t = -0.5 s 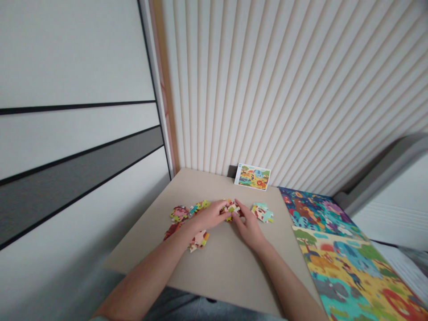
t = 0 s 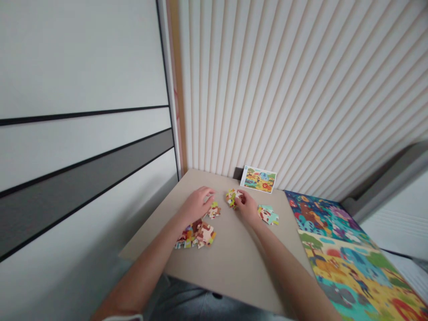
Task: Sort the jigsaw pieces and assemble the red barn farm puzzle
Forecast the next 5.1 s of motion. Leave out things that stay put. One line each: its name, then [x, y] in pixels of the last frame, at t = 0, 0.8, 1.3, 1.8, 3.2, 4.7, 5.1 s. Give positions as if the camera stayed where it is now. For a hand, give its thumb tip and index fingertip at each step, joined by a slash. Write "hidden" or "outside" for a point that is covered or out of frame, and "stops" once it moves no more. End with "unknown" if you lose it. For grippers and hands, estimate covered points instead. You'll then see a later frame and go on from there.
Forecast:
green and pink jigsaw piece: hidden [223, 207] [221, 210] [221, 212] [259, 208] [244, 218] [242, 222]
cream and brown jigsaw piece: [206, 233] [206, 233] [206, 229] [205, 228] [228, 207] [233, 214] [233, 213]
left hand: [214, 197]/[217, 195] [205, 240]/[215, 219] [205, 234]/[206, 223] [207, 231]/[208, 222] [233, 208]/[230, 200] [234, 214]/[235, 208] [234, 213]/[233, 206]
right hand: [236, 198]/[238, 192] [226, 210]/[229, 211] [218, 219]/[221, 210] [218, 219]/[220, 208] [257, 205]/[254, 208] [238, 217]/[235, 214] [236, 219]/[236, 226]

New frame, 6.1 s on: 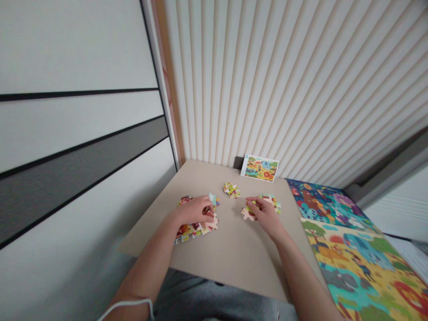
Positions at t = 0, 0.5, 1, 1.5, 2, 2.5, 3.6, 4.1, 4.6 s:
green and pink jigsaw piece: [249, 212] [230, 216] [232, 195] [234, 199] [234, 199] [234, 199] hidden hidden hidden
brown and pale yellow jigsaw piece: [211, 223] [211, 223] [211, 223] [211, 223] [217, 223] [222, 211] [232, 199] [231, 191] [231, 189]
light blue jigsaw piece: [213, 199] [213, 199] [213, 199] [210, 200] [210, 200] [209, 200] [210, 201] [211, 198] [221, 200]
left hand: [213, 220]/[212, 215] [221, 208]/[214, 209] [211, 193]/[210, 196] [213, 207]/[210, 198] [213, 207]/[210, 199] [213, 204]/[211, 200] [212, 205]/[209, 198] [210, 202]/[213, 193] [220, 199]/[219, 193]
right hand: [247, 201]/[245, 201] [235, 211]/[235, 209] [236, 194]/[237, 190] [215, 229]/[216, 216] [220, 227]/[224, 226] [227, 216]/[232, 220] [237, 200]/[239, 195] [233, 195]/[235, 187] [230, 203]/[227, 199]

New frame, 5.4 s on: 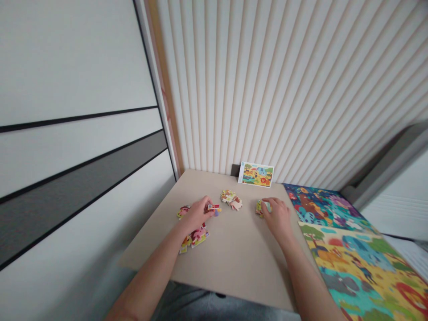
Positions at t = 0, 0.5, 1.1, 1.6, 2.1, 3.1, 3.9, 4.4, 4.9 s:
red and purple jigsaw piece: [213, 209] [237, 205] [268, 209] stops
pink and brown jigsaw piece: hidden hidden [198, 231] hidden hidden [238, 208] [253, 197] [262, 195] [249, 198]
bunch of red and yellow jigsaw pieces: [194, 237] [194, 237] [187, 236] [196, 237] [210, 232] [229, 221] [227, 208] [233, 233] [231, 227]
yellow and cream jigsaw piece: hidden hidden hidden hidden hidden hidden [230, 201] [240, 227] [237, 222]
left hand: [214, 213]/[212, 207] [221, 212]/[222, 207] [182, 245]/[185, 228] [194, 247]/[198, 231] [209, 241]/[214, 222] [235, 227]/[231, 222] [231, 214]/[228, 211] [236, 241]/[233, 233] [235, 235]/[233, 228]
right hand: [263, 203]/[262, 201] [242, 209]/[242, 213] [268, 205]/[273, 216] [206, 243]/[203, 222] [217, 242]/[213, 222] [238, 213]/[238, 202] [260, 198]/[259, 195] [268, 195]/[269, 196] [254, 202]/[256, 193]

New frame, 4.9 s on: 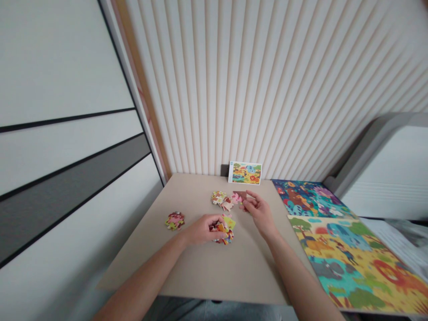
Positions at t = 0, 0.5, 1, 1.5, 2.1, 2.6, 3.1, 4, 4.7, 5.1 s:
pink and brown jigsaw piece: [239, 197] [234, 199] [231, 208] [228, 205] [222, 213] [214, 229] stops
bunch of red and yellow jigsaw pieces: [223, 229] [221, 222] [217, 213] [207, 202] [200, 197] [202, 203] [221, 221] [219, 210] stops
yellow and cream jigsaw piece: [229, 223] [226, 215] [223, 208] [209, 193] [198, 188] [203, 194] [226, 208] hidden [230, 202] [229, 204]
left hand: [227, 237]/[225, 230] [227, 228]/[224, 224] [222, 219]/[220, 216] [212, 203]/[208, 200] [203, 196]/[200, 193] [205, 199]/[204, 198] [225, 225]/[225, 221] [220, 212]/[218, 203] [222, 217]/[221, 203] [223, 221]/[221, 206]
right hand: [244, 201]/[246, 192] [240, 202]/[242, 202] [229, 213]/[230, 206] [231, 210]/[231, 205] [228, 216]/[225, 212] [222, 225]/[219, 218] [227, 214]/[226, 218] [228, 213]/[228, 202] [233, 211]/[234, 198] [232, 213]/[231, 199]

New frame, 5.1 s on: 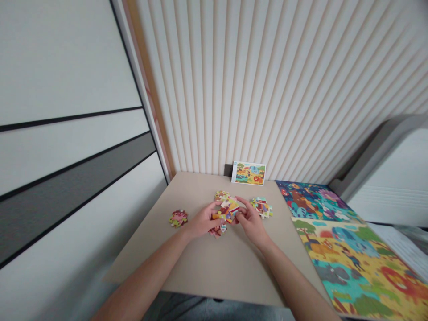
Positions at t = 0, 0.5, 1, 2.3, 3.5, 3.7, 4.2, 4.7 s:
bunch of red and yellow jigsaw pieces: [224, 211] [223, 213] [223, 213] [214, 208] [216, 214] [216, 213] [218, 207] [220, 211]
yellow and cream jigsaw piece: [233, 204] [231, 204] [232, 205] [246, 195] [261, 206] stops
left hand: [226, 221]/[224, 205] [226, 220]/[224, 203] [226, 222]/[226, 204] [220, 209]/[219, 205] [224, 218]/[220, 215] [223, 212]/[220, 212] [220, 206]/[222, 201] [224, 213]/[225, 201]
right hand: [235, 213]/[234, 199] [234, 213]/[233, 199] [234, 215]/[232, 199] [250, 199]/[252, 190] [243, 202]/[240, 203] [239, 205]/[237, 205] [233, 207]/[233, 198] [230, 212]/[227, 215]

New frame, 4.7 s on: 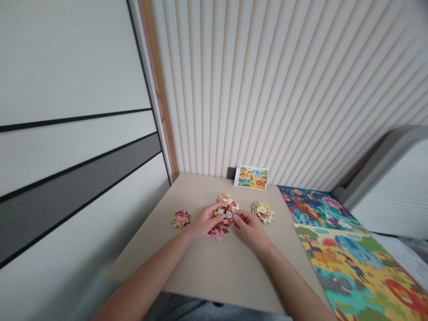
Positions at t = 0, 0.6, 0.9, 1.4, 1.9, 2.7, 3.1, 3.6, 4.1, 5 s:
bunch of red and yellow jigsaw pieces: [223, 214] [222, 207] [221, 206] [217, 200] [216, 201] [219, 203] [219, 202] [212, 196] [213, 195] [216, 201]
red and pink jigsaw piece: [235, 218] [242, 202] [256, 200] [261, 210] [263, 211] [267, 209] [258, 210] [228, 200] [228, 200] hidden
left hand: [227, 216]/[228, 204] [226, 212]/[224, 199] [225, 212]/[222, 197] [219, 204]/[213, 195] [217, 203]/[213, 199] [219, 206]/[217, 200] [221, 207]/[218, 201] [215, 201]/[211, 193] [214, 200]/[209, 190] [211, 205]/[210, 197]
right hand: [234, 215]/[229, 218] [247, 205]/[245, 202] [261, 202]/[259, 197] [268, 206]/[270, 201] [238, 220]/[234, 223] [266, 209]/[269, 204] [259, 204]/[256, 203] [240, 220]/[234, 215] [235, 221]/[236, 211] [230, 221]/[230, 203]

